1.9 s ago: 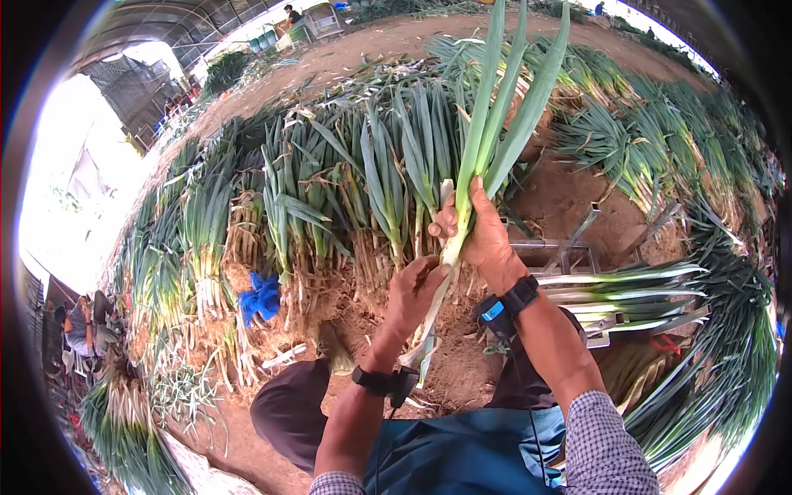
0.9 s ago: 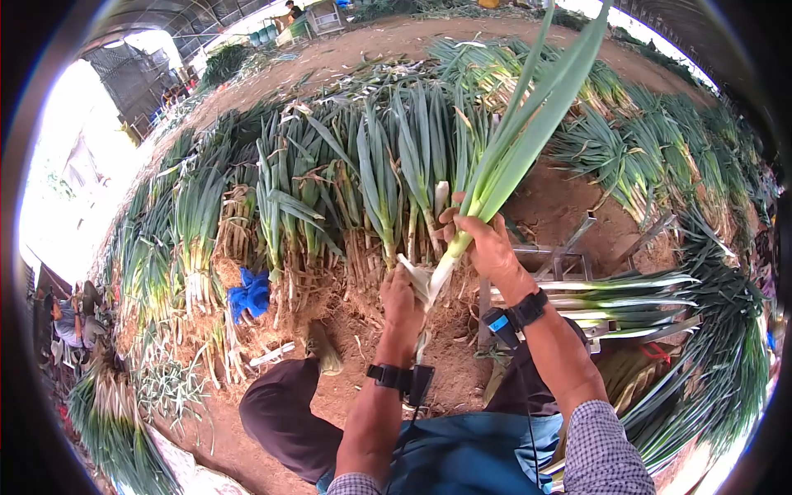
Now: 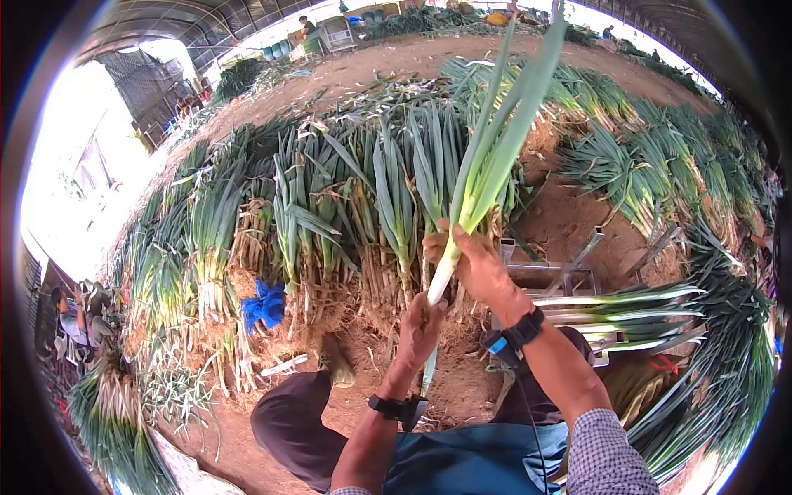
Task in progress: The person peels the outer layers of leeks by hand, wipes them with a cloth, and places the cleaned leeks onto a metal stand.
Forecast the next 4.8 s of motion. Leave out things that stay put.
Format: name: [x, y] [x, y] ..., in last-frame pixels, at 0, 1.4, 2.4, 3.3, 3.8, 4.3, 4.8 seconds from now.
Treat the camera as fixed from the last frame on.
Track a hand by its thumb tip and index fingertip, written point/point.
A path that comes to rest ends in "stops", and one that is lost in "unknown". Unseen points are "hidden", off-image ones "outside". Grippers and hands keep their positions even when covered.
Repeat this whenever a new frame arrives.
leek with slender green leaves: [455, 241] [427, 242] [468, 242] [496, 207] [518, 206] [564, 204] [575, 205]
pale leek peelings with green leaf: hidden hidden [420, 363] [436, 358] [421, 365] [383, 384] [381, 381]
left hand: [443, 306]/[436, 300] [418, 308]/[439, 311] [402, 293]/[413, 296] [440, 332]/[438, 321] [399, 382]/[392, 383] [383, 360]/[362, 331] [416, 337]/[422, 340]
right hand: [463, 226]/[441, 223] [439, 271]/[443, 278] [468, 214]/[455, 215] [492, 180]/[489, 185] [519, 177]/[519, 185] [576, 180]/[573, 187] [577, 205]/[573, 195]

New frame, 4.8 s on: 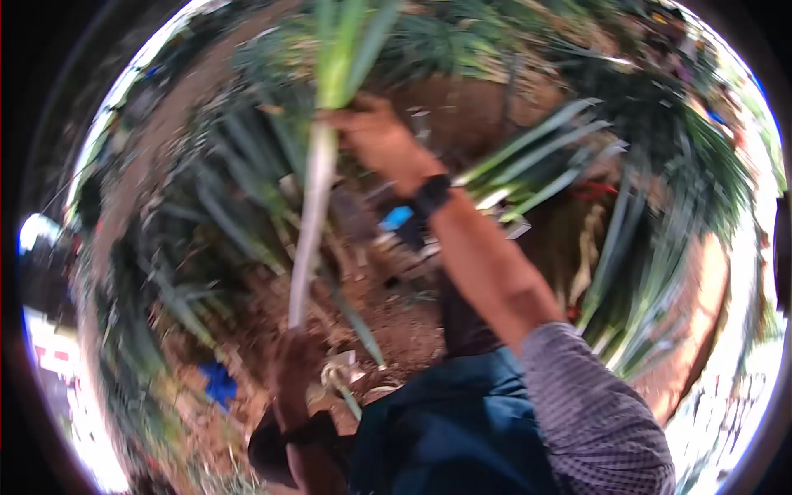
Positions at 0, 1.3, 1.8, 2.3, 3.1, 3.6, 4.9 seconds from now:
leek with slender green leaves: [327, 121] [681, 325] hidden hidden hidden hidden hidden
loose green leek leaf: [356, 322] [356, 322] [356, 322] [356, 322] [300, 342] hidden hidden
left hand: [293, 343]/[302, 339] [341, 355]/[343, 351] [329, 356]/[333, 344] [326, 381]/[326, 377] [356, 411]/[353, 417] [340, 383]/[356, 378] [326, 308]/[316, 305]
right hand: [324, 121]/[321, 112] [672, 316]/[680, 316] [615, 345]/[626, 341] [406, 307]/[406, 295] [334, 348]/[335, 345] [351, 384]/[345, 378] [333, 330]/[337, 327]

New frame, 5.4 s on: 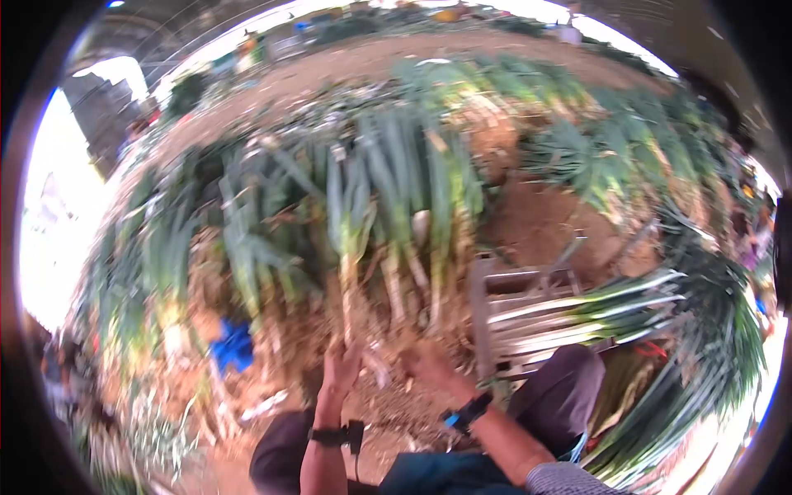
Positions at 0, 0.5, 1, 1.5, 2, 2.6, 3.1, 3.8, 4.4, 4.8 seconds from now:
thick leek with broad leaves: [349, 266] [380, 304] [379, 263] [353, 260] [330, 262] [407, 289] [412, 296] [421, 296] [450, 244] [390, 213]
withered yellowish leek leaf: hidden [421, 275] [392, 173] [411, 246] [452, 279] hidden hidden hidden hidden hidden
left hand: [360, 349]/[362, 353] [378, 439]/[363, 441] [389, 387]/[382, 379] [377, 394]/[373, 381] [353, 394]/[350, 385] [398, 420]/[380, 401] [404, 311]/[404, 310] [359, 316]/[376, 316] [416, 386]/[400, 369] [414, 370]/[405, 359]
right hand: [400, 358]/[397, 358] [373, 288]/[357, 287] [374, 277]/[387, 290] [350, 299]/[352, 304] [395, 341]/[402, 356] [385, 248]/[376, 241] [418, 277]/[413, 258] [440, 271]/[423, 267] [502, 206]/[444, 221] [433, 274]/[426, 265]

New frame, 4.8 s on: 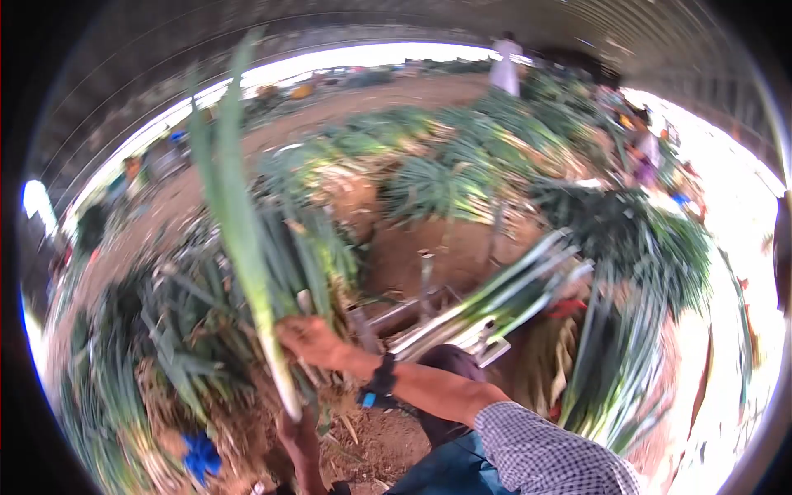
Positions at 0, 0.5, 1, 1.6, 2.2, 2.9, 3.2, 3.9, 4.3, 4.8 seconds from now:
thick leek with broad leaves: [260, 303] [269, 320] [284, 307] [308, 324] [302, 322] [308, 288] [313, 296] [367, 250] stops
peeled leek skin with green leaf: hidden hidden hidden hidden [327, 432] [328, 437] [331, 456] [346, 478] [161, 170] hidden
left hand: [309, 410]/[301, 405] [311, 410]/[306, 405] [304, 412]/[294, 412] [315, 416]/[300, 413] [307, 400]/[335, 399] [331, 450]/[337, 451] [338, 478]/[341, 477] [367, 487]/[360, 491] [150, 206]/[137, 201] [344, 406]/[336, 398]
right hand: [278, 334]/[275, 330] [303, 357]/[306, 351] [325, 361]/[308, 349] [315, 335]/[310, 337] [292, 322]/[291, 329] [293, 283]/[295, 290] [298, 289]/[302, 298] [353, 244]/[357, 254] [364, 240]/[363, 252] [361, 243]/[362, 255]

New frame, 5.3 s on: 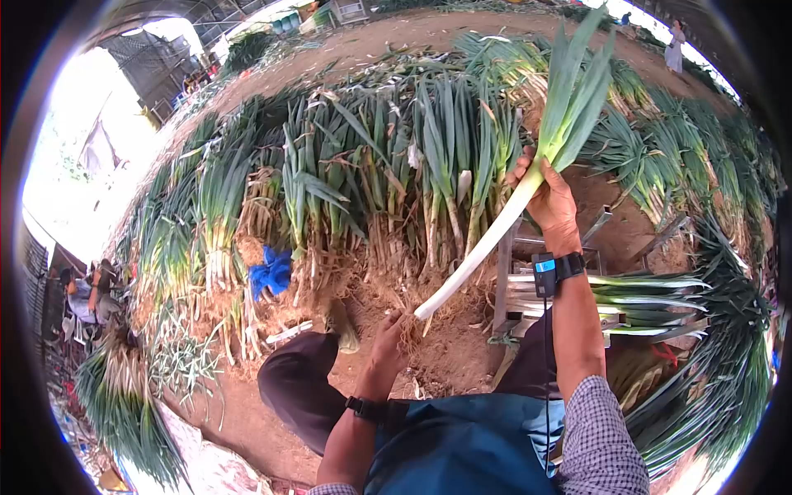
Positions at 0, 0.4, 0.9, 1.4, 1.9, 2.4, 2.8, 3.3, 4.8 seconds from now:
thick leek with broad leaves: [538, 173] [546, 185] [512, 185] [436, 232] [435, 211] [428, 228] [392, 224] [408, 231] [412, 250]
blue cloth: [270, 272] [270, 272] [270, 272] [273, 273] [272, 240] [393, 247] [365, 231] [356, 293] [379, 311]
left hand: [406, 309]/[413, 312] [401, 316]/[413, 317] [282, 278]/[280, 265] [284, 285]/[278, 278] [246, 245]/[251, 239] [376, 250]/[384, 244] [383, 241]/[375, 235] [354, 276]/[351, 262] [374, 267]/[369, 258]
right hand: [545, 160]/[528, 154] [550, 169]/[536, 158] [506, 167]/[499, 155] [430, 234]/[427, 220] [416, 224]/[418, 214] [424, 256]/[421, 256] [383, 273]/[383, 248] [397, 262]/[396, 252] [403, 280]/[402, 274]

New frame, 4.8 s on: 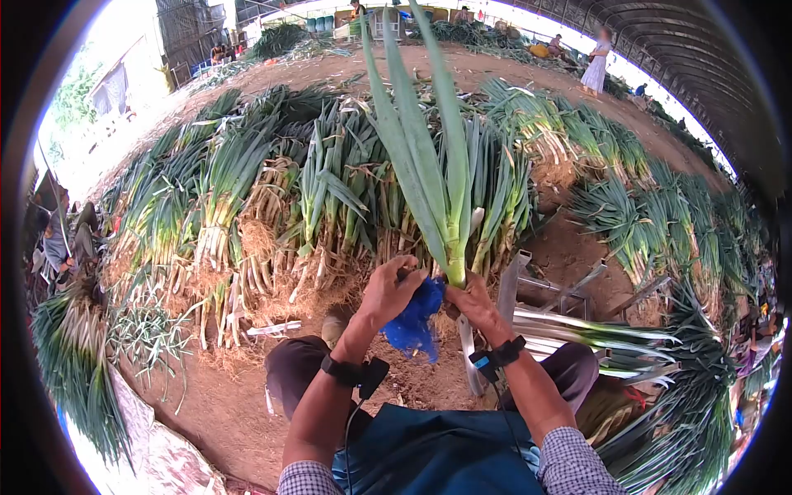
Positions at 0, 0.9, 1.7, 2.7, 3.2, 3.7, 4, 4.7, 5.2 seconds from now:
thick leek with broad leaves: [455, 264] [430, 278] [452, 265] [416, 261] [409, 255] [426, 271] [423, 286] [432, 346] [436, 360]
blue cloth: [415, 314] [401, 302] [397, 316] [465, 258] [479, 300] [458, 287] [450, 289] [444, 332] [453, 363]
left hand: [421, 272]/[414, 264] [407, 266]/[390, 263] [395, 304]/[402, 289] [397, 275]/[418, 277] [385, 278]/[409, 274] [435, 273]/[431, 259] [430, 283]/[428, 273] [428, 318]/[434, 318] [424, 316]/[439, 315]
right hand: [443, 289]/[441, 284] [418, 304]/[414, 289] [437, 289]/[435, 284] [462, 234]/[469, 226] [486, 273]/[486, 257] [473, 256]/[485, 235] [450, 262]/[458, 245] [442, 321]/[444, 304] [437, 335]/[442, 326]

